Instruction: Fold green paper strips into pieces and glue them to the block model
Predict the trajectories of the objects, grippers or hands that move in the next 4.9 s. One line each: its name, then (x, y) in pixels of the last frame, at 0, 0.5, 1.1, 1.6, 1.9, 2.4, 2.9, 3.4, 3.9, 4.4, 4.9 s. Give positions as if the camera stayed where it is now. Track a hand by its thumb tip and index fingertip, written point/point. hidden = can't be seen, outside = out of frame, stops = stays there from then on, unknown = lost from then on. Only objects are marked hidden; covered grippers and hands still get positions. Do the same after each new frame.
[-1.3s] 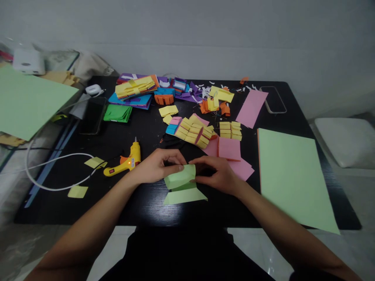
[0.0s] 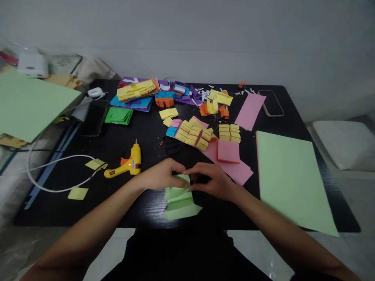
folded light green paper piece: (180, 197) (179, 194) (179, 191) (182, 191) (185, 174) (188, 170) (190, 168) (190, 172) (190, 169) stops
left hand: (189, 186)/(186, 186) (187, 178)/(184, 182) (186, 172)/(184, 176) (187, 172)/(186, 176) (179, 160)/(189, 155) (184, 164)/(179, 162) (184, 157)/(178, 154) (189, 162)/(184, 152) (188, 160)/(183, 152) (190, 161)/(185, 157) (189, 160)/(187, 155)
right hand: (186, 191)/(183, 176) (188, 187)/(185, 173) (190, 184)/(187, 170) (188, 191)/(189, 176) (194, 173)/(200, 170) (192, 171)/(201, 163) (198, 158)/(206, 151) (193, 166)/(198, 155) (196, 161)/(198, 155) (194, 164)/(194, 161) (196, 162)/(198, 161)

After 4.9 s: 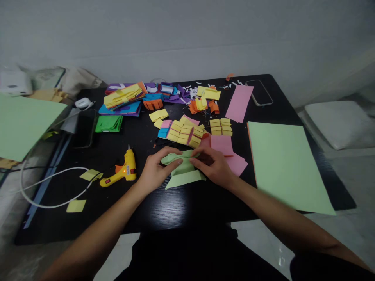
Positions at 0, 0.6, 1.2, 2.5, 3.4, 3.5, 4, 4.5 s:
left hand: (182, 160)/(181, 154) (182, 160)/(179, 158) (183, 161)/(179, 158) (175, 151)/(176, 145) (165, 149)/(167, 137) (165, 149)/(168, 137) (177, 155)/(177, 149) (182, 158)/(179, 152)
right hand: (189, 161)/(192, 159) (186, 163)/(194, 162) (185, 166)/(192, 155) (190, 156)/(190, 154) (194, 151)/(191, 155) (194, 150)/(191, 156) (189, 156)/(191, 152) (190, 156)/(189, 156)

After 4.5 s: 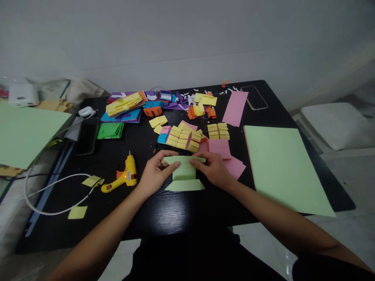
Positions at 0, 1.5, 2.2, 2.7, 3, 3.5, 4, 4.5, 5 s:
folded light green paper piece: (185, 173) (182, 180) (183, 171) (181, 164) (183, 165) (181, 158) (181, 160) (176, 159) (178, 173)
left hand: (181, 162)/(178, 157) (180, 162)/(180, 165) (177, 158)/(175, 155) (170, 155)/(167, 147) (171, 157)/(171, 153) (174, 158)/(173, 153) (174, 157)/(172, 151) (161, 148)/(159, 146) (169, 152)/(166, 150)
right hand: (189, 160)/(188, 160) (186, 168)/(188, 170) (187, 163)/(190, 167) (186, 170)/(185, 155) (185, 171)/(186, 156) (187, 166)/(192, 158) (188, 172)/(188, 168) (193, 173)/(184, 171) (187, 171)/(193, 150)

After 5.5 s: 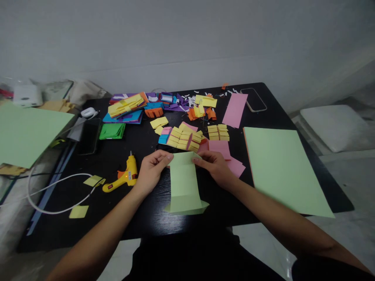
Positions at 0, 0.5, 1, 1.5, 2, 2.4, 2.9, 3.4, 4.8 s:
folded light green paper piece: (184, 183) (177, 192) (171, 210) (176, 233) (171, 227) (186, 184) (196, 176) (193, 188) (189, 192)
left hand: (174, 155)/(173, 160) (175, 157)/(175, 163) (195, 178)/(193, 188) (192, 179)/(189, 185) (186, 170)/(186, 178) (170, 155)/(183, 175) (183, 166)/(181, 170) (187, 171)/(183, 171) (181, 166)/(182, 161)
right hand: (191, 160)/(192, 161) (192, 177)/(196, 172) (191, 183)/(191, 182) (190, 181)/(186, 183) (192, 213)/(191, 212) (189, 165)/(189, 158) (191, 161)/(190, 160) (185, 176)/(189, 174) (182, 175)/(188, 172)

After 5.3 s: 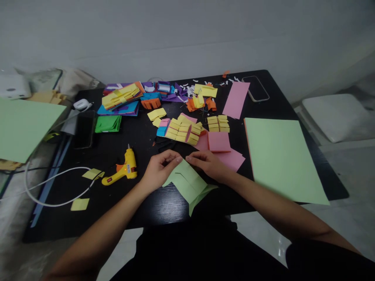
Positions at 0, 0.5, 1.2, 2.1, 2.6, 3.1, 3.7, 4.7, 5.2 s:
folded light green paper piece: (188, 183) (188, 185) (192, 171) (185, 186) (180, 183) (175, 165) (174, 165) (177, 166) (181, 166)
yellow hot glue gun: (125, 169) (125, 169) (125, 169) (125, 169) (125, 169) (127, 165) (139, 178) (167, 174) (162, 181)
left hand: (184, 158)/(182, 161) (186, 159)/(182, 163) (176, 158)/(175, 159) (186, 162)/(179, 154) (184, 161)/(180, 168) (120, 171)/(119, 157) (141, 183)/(143, 177) (166, 179)/(167, 176) (162, 184)/(165, 182)
right hand: (183, 159)/(187, 167) (182, 165)/(184, 167) (189, 150)/(191, 154) (181, 170)/(187, 157) (186, 165)/(181, 157) (188, 153)/(190, 150) (185, 155)/(187, 153) (189, 156)/(184, 154) (189, 156)/(192, 152)

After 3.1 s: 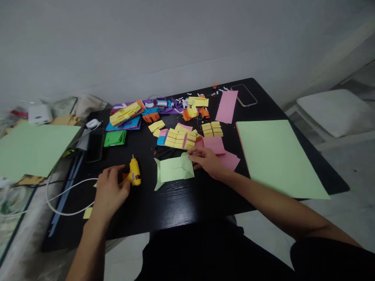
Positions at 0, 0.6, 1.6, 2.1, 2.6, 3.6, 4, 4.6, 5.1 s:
yellow hot glue gun: (132, 173) (143, 182) (167, 177) (163, 183) (161, 183) (161, 181) (162, 182) (160, 185) (120, 178)
left hand: (126, 179)/(126, 167) (145, 187)/(146, 182) (167, 182)/(167, 180) (163, 187)/(165, 185) (161, 187)/(164, 186) (162, 187)/(161, 186) (162, 189)/(161, 192) (160, 191)/(159, 187) (125, 183)/(121, 180)
right hand: (185, 158)/(188, 155) (183, 160)/(185, 158) (186, 161)/(182, 159) (186, 161)/(189, 156) (185, 165)/(188, 155) (187, 177)/(178, 161) (187, 181)/(175, 162) (184, 180)/(176, 162) (185, 170)/(189, 151)

